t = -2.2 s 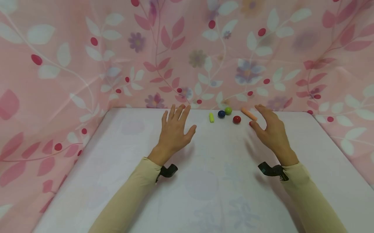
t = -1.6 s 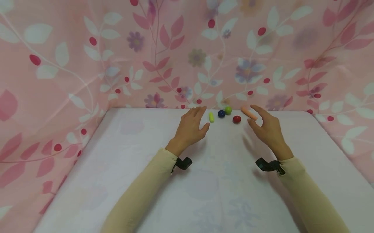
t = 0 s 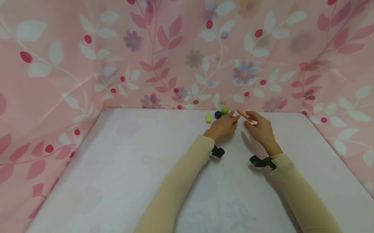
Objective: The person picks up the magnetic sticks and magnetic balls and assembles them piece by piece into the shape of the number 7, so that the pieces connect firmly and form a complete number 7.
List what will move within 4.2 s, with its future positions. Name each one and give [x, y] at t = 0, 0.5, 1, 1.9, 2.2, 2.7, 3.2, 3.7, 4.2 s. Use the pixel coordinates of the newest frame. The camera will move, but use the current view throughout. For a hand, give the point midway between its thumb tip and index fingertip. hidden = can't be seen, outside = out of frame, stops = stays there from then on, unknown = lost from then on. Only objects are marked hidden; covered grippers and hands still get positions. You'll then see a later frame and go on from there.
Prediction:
red magnetic ball: [233, 121] [233, 121] [232, 123] [222, 122] [216, 125] [209, 131] [196, 136] [189, 141] [184, 143]
left hand: [237, 121] [234, 123] [232, 124] [223, 122] [218, 125] [210, 131] [196, 136] [189, 141] [185, 144]
right hand: [246, 117] [245, 118] [244, 118] [238, 119] [233, 121] [230, 124] [215, 131] [206, 139] [201, 144]

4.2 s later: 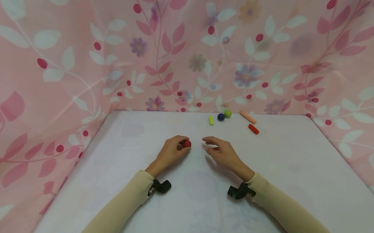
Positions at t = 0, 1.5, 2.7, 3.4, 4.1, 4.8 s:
right hand: [204, 145] [203, 147] [202, 149] [208, 143] [214, 137] [223, 132]

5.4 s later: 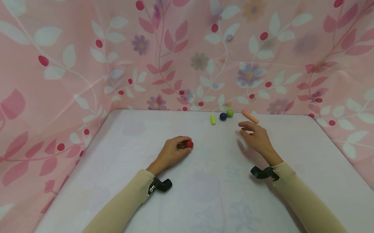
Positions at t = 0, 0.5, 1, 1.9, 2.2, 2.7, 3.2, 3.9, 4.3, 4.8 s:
right hand: [239, 128] [251, 124] [256, 124] [254, 129] [253, 130] [253, 130] [252, 130] [251, 129] stops

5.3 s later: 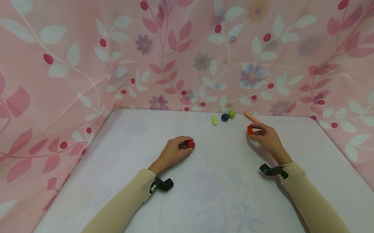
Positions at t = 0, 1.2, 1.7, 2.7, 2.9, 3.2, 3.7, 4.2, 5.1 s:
red magnetic stick: [250, 130] [242, 132] [241, 132] [232, 133] [231, 133] [228, 133] [220, 134] [215, 138] [207, 143]
right hand: [249, 130] [244, 132] [242, 133] [234, 135] [232, 135] [229, 134] [222, 135] [215, 139] [208, 144]

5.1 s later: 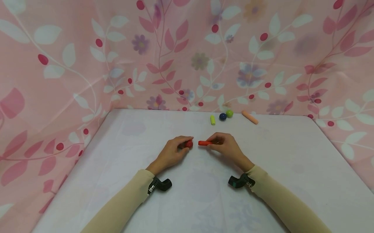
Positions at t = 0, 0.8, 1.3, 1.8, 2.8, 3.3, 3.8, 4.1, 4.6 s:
right hand: [206, 144] [203, 145] [202, 146] [202, 146] [206, 142] [213, 138] stops

